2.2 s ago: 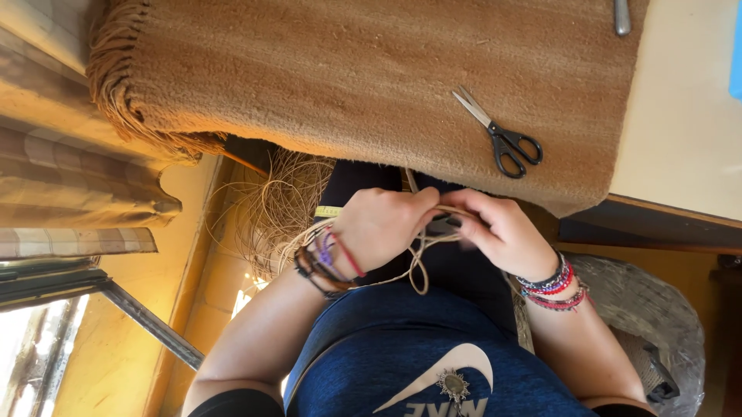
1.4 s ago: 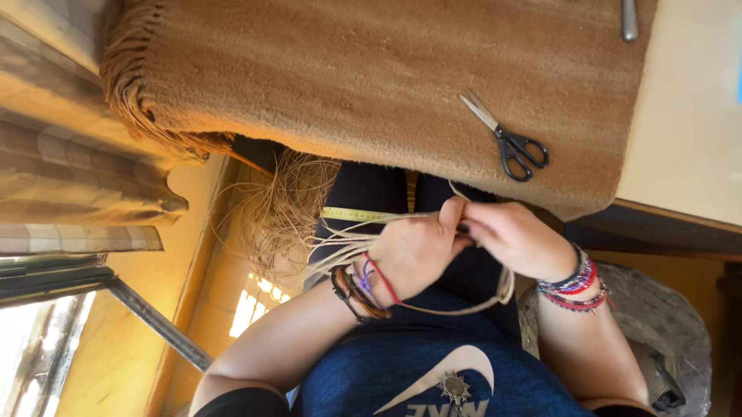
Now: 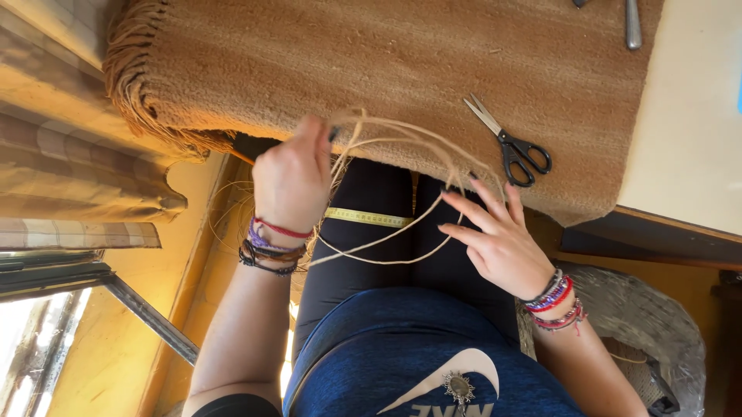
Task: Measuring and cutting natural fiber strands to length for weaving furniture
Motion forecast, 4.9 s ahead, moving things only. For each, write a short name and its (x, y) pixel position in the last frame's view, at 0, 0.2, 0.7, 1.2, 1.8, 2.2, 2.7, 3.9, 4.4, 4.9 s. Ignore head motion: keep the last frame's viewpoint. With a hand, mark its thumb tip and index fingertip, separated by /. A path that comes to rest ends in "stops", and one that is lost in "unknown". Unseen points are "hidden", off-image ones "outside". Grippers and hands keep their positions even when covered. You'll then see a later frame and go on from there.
looped bundle of fiber strands: (388, 133) (412, 164) (431, 189) (397, 156) (438, 197) (437, 218) (419, 213) (446, 220) (465, 241) (433, 210)
left hand: (331, 134)/(326, 140) (373, 169)/(369, 168) (414, 193)/(405, 193) (349, 146)/(342, 149) (424, 204)/(411, 198) (409, 216)/(394, 215) (378, 224)/(372, 199) (380, 218)/(375, 218) (448, 245)/(438, 245) (369, 212)/(366, 209)
right hand: (472, 237)/(448, 232) (501, 229)/(475, 220) (472, 213)/(502, 152) (492, 216)/(500, 179) (489, 239)/(500, 216) (477, 223)/(468, 225) (499, 233)/(491, 225) (529, 236)/(522, 238) (493, 242)/(471, 229) (515, 229)/(497, 220)

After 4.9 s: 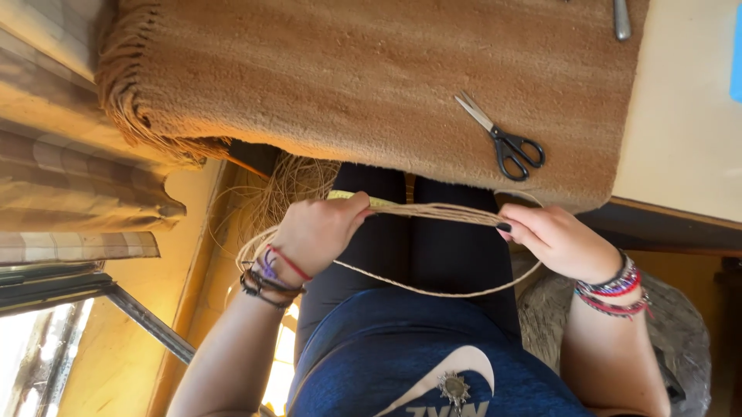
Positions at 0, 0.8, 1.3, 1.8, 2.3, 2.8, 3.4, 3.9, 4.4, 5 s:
black-handled scissors: (501, 137) (501, 137) (499, 137) (526, 179) (450, 224) (468, 220) (512, 110) stops
yellow measuring tape: (373, 202) (373, 202) (373, 202) (373, 202) (373, 202) (373, 202) (373, 202) (373, 202) (373, 202) (315, 212)
looped bundle of fiber strands: (429, 211) (438, 220) (431, 205) (387, 189) (422, 217) (418, 209) (419, 211) (349, 211) (209, 191) hidden
long fiber strand: hidden hidden hidden hidden hidden hidden (439, 245) (465, 208) (426, 223) (480, 218)
left hand: (365, 215)/(363, 213) (384, 224)/(383, 219) (428, 216)/(423, 217) (387, 199)/(386, 208) (419, 225)/(418, 235) (422, 216)/(416, 244) (423, 217)/(418, 241) (355, 223)/(355, 218) (212, 200)/(220, 209) (344, 209)/(338, 182)
right hand: (512, 227)/(494, 218) (506, 228)/(489, 220) (519, 167)/(524, 134) (527, 220)/(524, 183) (450, 260)/(440, 248) (467, 244)/(469, 238) (471, 225)/(460, 220) (486, 233)/(470, 233) (445, 236)/(429, 237) (396, 231)/(398, 237)

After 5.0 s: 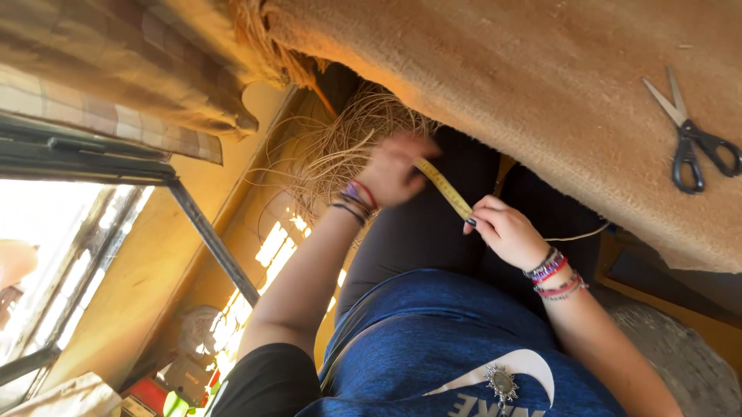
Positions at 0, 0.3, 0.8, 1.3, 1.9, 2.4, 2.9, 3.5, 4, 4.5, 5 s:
yellow measuring tape: (445, 189) (491, 212) (523, 262) (533, 277) (546, 253) (540, 264) (540, 246) (473, 210) (434, 221) (519, 247) (443, 231)
long fiber strand: (574, 236) (533, 206) (517, 204) (532, 210) (558, 241) (521, 243) (518, 227) (467, 201) (507, 263) (502, 235) (541, 278)
left hand: (423, 178)/(428, 148) (446, 196)/(439, 196) (506, 264)/(509, 254) (523, 278)/(531, 269) (511, 245)/(513, 241) (516, 246)/(519, 241) (487, 190)/(487, 196) (349, 120)/(353, 125) (508, 251)/(509, 251) (392, 187)/(394, 189) (534, 275)/(535, 275)
right hand: (473, 219)/(471, 225) (549, 235)/(540, 242) (529, 232)/(509, 226) (543, 245)/(523, 235) (553, 263)/(550, 267) (521, 265)/(522, 270) (547, 260)/(531, 242) (563, 282)/(552, 284) (518, 263)/(512, 266) (614, 291)/(603, 290) (553, 286)/(547, 285)

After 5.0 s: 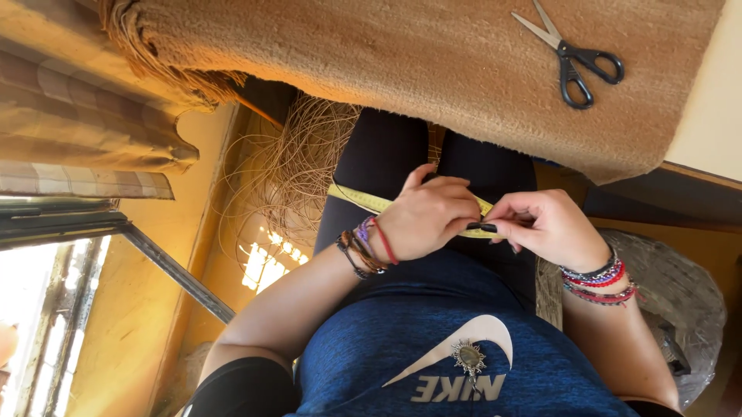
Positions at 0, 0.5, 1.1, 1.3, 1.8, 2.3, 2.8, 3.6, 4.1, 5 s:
yellow measuring tape: (362, 199) (453, 205) (368, 197) (482, 221) (467, 215) (467, 213) (454, 210) (356, 200) stops
long fiber strand: (480, 222) (451, 202) (486, 226) (479, 219) (459, 214) (457, 211) (445, 205) (452, 216) (476, 176) (484, 185)
left hand: (472, 221)/(475, 222) (365, 185)/(368, 188) (478, 222)/(478, 215) (467, 214)/(464, 216) (405, 203)/(400, 205) (389, 196)/(385, 202) (379, 195)/(369, 199) (442, 220)/(439, 211) (462, 177)/(478, 192) (489, 187)/(490, 175)
right hand: (493, 227)/(488, 227) (549, 226)/(538, 223) (505, 229)/(497, 227) (506, 224)/(493, 220) (522, 223)/(508, 215) (531, 227)/(518, 222) (521, 225)/(512, 220) (470, 215)/(460, 213) (484, 188)/(464, 193) (486, 189)/(477, 216)

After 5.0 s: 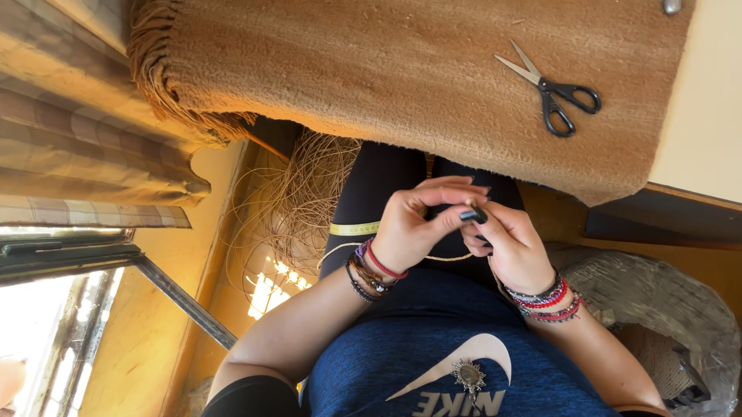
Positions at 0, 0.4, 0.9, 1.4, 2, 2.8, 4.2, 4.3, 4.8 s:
long fiber strand: (473, 208) (430, 179) (481, 233) (451, 208) (467, 216) (465, 225) (465, 190) (451, 174) (424, 189)
left hand: (477, 210)/(478, 198) (340, 134)/(346, 129) (455, 211)/(434, 184) (340, 190)/(340, 194) (389, 217)/(404, 217) (388, 227)/(388, 229) (467, 199)/(480, 221) (453, 182)/(467, 206) (281, 113)/(284, 122)
right hand: (476, 212)/(469, 238) (521, 219)/(507, 222) (515, 237)/(506, 241) (585, 235)/(567, 236) (545, 232)/(528, 231) (539, 237)/(528, 231) (474, 194)/(458, 175) (468, 205)/(451, 174) (544, 230)/(542, 249)

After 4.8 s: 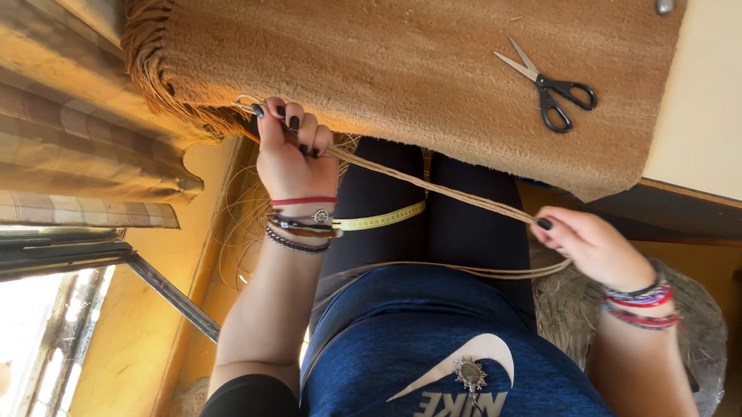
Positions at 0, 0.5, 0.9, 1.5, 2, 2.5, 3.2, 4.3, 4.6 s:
yellow measuring tape: (380, 218) (380, 218) (380, 218) (380, 218) (380, 218) (380, 218) (380, 218) (406, 205) (455, 230)
long fiber strand: (423, 184) (457, 227) (449, 194) (467, 205) (471, 234) (453, 226) (382, 200) hidden hidden
thin fiber strand: hidden hidden hidden hidden hidden hidden hidden (422, 164) (450, 194)
left hand: (281, 107)/(284, 117) (426, 208)/(420, 156) (349, 197)/(359, 192) (427, 215)/(423, 213) (481, 248)/(478, 196) (439, 242)/(435, 218) (350, 205)/(354, 196) (379, 216)/(376, 218) (445, 227)/(445, 226)
right hand: (540, 225)/(539, 245) (502, 234)/(499, 237) (565, 221)/(560, 233) (523, 216)/(515, 223) (485, 233)/(475, 223) (484, 225)/(470, 216) (425, 204)/(418, 211) (492, 187)/(479, 191) (476, 204)/(462, 210)

